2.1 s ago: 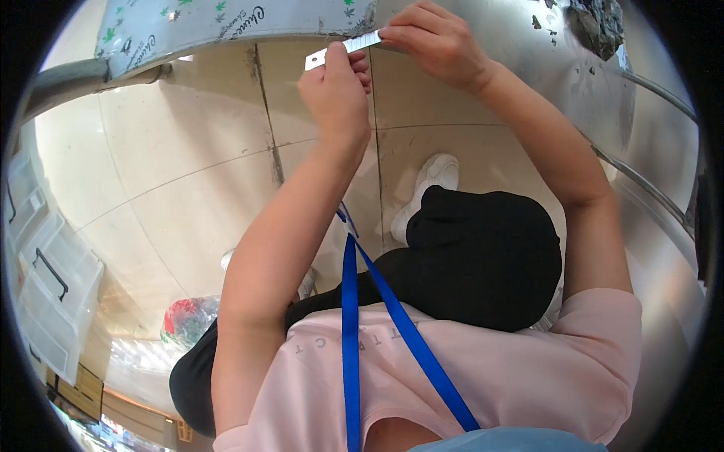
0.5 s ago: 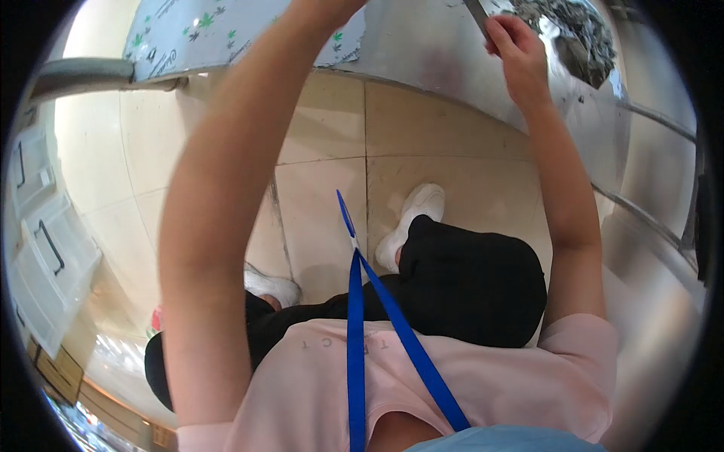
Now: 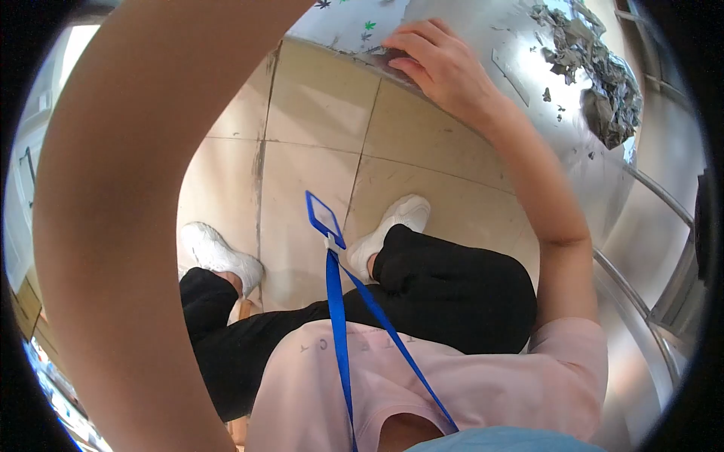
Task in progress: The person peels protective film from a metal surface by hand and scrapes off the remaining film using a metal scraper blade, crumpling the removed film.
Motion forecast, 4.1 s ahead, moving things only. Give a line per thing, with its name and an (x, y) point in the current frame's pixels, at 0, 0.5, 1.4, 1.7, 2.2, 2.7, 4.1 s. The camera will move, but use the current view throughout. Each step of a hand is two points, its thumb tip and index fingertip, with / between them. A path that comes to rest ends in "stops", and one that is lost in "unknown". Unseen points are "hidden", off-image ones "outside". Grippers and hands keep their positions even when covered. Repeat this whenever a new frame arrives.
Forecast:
leaf-printed protective film: (353, 23) (368, 37) (387, 39) (397, 42) (391, 22) (380, 19) outside

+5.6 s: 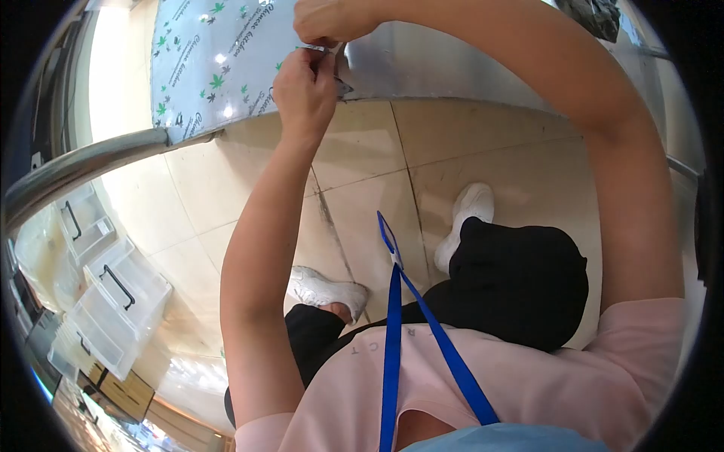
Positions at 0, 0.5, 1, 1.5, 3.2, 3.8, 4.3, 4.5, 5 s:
leaf-printed protective film: (318, 47) (329, 33) (321, 50) (311, 35) (270, 44) (282, 38) stops
left hand: (333, 52)/(324, 59) (333, 46)/(323, 57) (320, 43)/(312, 56) (307, 43)/(304, 53) (274, 51)/(259, 35) (282, 42)/(276, 36) unknown
right hand: (330, 37)/(330, 34) (333, 24)/(331, 24) (327, 37)/(325, 37) (358, 13)/(364, 0) (281, 27)/(282, 23) (289, 37)/(291, 28) unknown

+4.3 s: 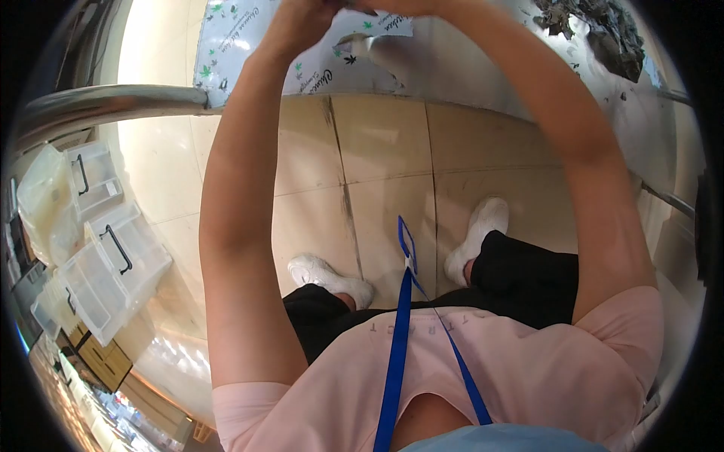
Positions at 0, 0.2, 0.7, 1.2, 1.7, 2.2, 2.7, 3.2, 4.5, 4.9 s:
leaf-printed protective film: (354, 25) (356, 26) (350, 23) (351, 24) (357, 14) (357, 21) (360, 21) (369, 21) (379, 13) (379, 13)

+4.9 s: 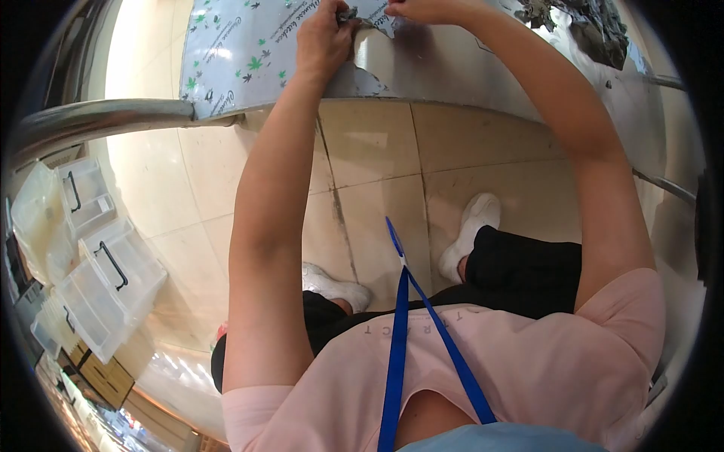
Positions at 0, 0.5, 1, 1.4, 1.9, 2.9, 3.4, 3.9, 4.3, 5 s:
leaf-printed protective film: (360, 17) (363, 20) (369, 21) (365, 18) (360, 9) (366, 6) (354, 0) outside (346, 7) (351, 3)
left hand: (347, 18)/(340, 12) (360, 25)/(348, 9) (366, 24)/(358, 16) (360, 21)/(354, 11) (353, 18)/(349, 8) (352, 14)/(351, 13) (348, 9)/(347, 7) (332, 3)/(331, 4) (340, 13)/(336, 3) (349, 5)/(341, 5)
right hand: (388, 13)/(399, 12) (384, 24)/(395, 23) (391, 25)/(399, 27) (387, 16)/(391, 9) (378, 9)/(385, 5) outside outside outside (360, 7)/(358, 6) outside

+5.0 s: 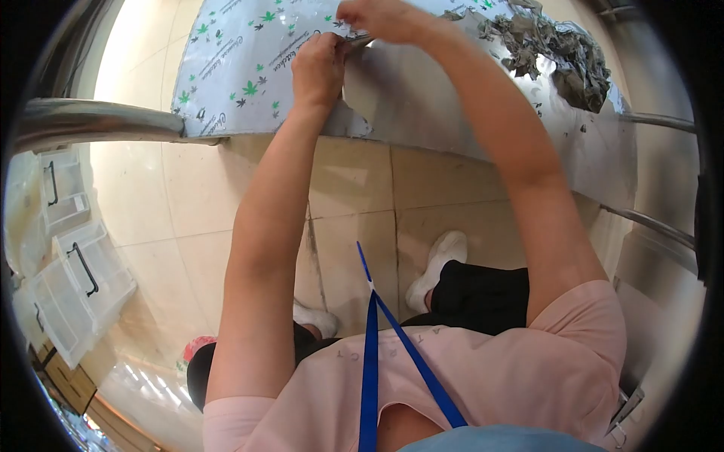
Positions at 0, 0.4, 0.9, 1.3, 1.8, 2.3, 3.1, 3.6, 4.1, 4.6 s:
leaf-printed protective film: (352, 42) (372, 37) (369, 25) (371, 23) (381, 20) (366, 9) (304, 33) (273, 54) (268, 64) (282, 70)
left hand: (350, 44)/(343, 42) (367, 42)/(356, 25) (354, 27)/(353, 25) (358, 19)/(347, 19) (369, 24)/(366, 25) (356, 18)/(353, 17) (266, 13)/(269, 30) (208, 39)/(221, 51) (234, 46)/(239, 51) (248, 78)/(250, 68)
right hand: (354, 18)/(351, 15) (392, 26)/(389, 19) (377, 14)/(377, 13) outside (381, 10)/(383, 31) (369, 9)/(377, 15) (321, 13)/(328, 30) (293, 29)/(304, 44) (271, 40)/(297, 49) (292, 54)/(307, 46)

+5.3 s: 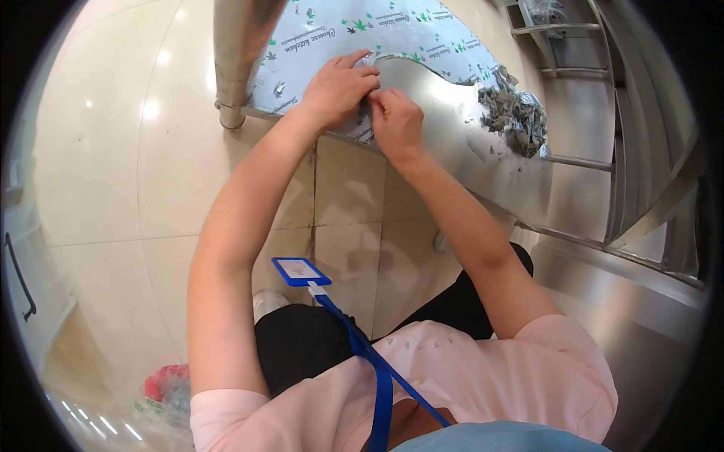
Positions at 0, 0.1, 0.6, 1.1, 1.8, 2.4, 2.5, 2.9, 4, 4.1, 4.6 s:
leaf-printed protective film: (371, 93) (371, 93) (383, 97) (365, 112) (366, 92) (372, 82) (375, 80) (370, 84) (375, 53) (378, 49) (369, 64)
left hand: (357, 88)/(371, 82) (362, 87)/(372, 82) (365, 86)/(372, 84) (332, 122)/(350, 111) (344, 82)/(357, 77) (357, 92)/(354, 85) (358, 92)/(350, 88) (352, 88)/(350, 81) (367, 50)/(362, 41) (365, 50)/(357, 39) (337, 62)/(328, 51)
right hand: (373, 99)/(373, 95) (372, 98)/(375, 93) (385, 103)/(383, 94) (367, 141)/(372, 116) (374, 99)/(373, 94) (355, 47)/(362, 54) (360, 51)/(364, 57) (347, 57)/(360, 62) (379, 44)/(379, 44) (397, 27)/(400, 29) (395, 19)/(400, 29)

